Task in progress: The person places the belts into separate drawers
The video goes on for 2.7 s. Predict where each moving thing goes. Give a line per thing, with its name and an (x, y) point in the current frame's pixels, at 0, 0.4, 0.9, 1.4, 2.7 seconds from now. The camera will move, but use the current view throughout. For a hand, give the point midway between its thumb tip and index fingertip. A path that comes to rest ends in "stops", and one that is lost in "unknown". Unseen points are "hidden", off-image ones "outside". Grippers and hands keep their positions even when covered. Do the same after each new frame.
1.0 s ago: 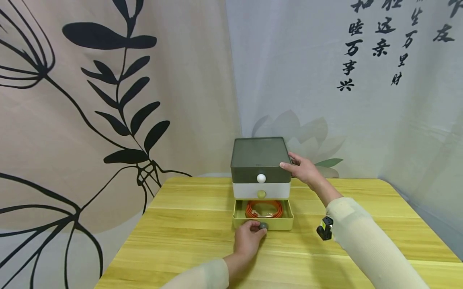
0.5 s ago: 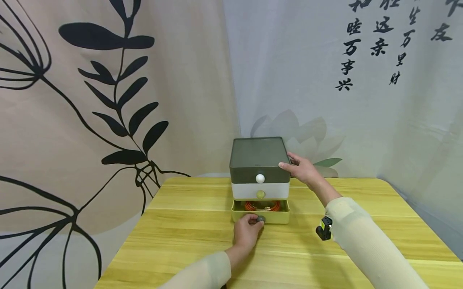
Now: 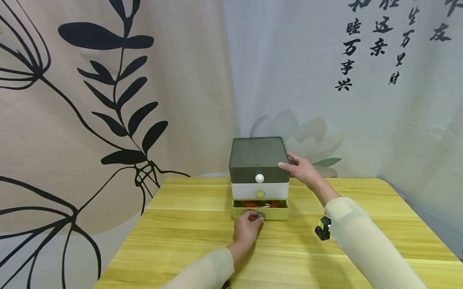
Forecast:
left hand: (257, 216) (257, 213) (257, 211) (256, 209) (238, 202)
right hand: (279, 157) (279, 157) (279, 157) (279, 157) (289, 171)

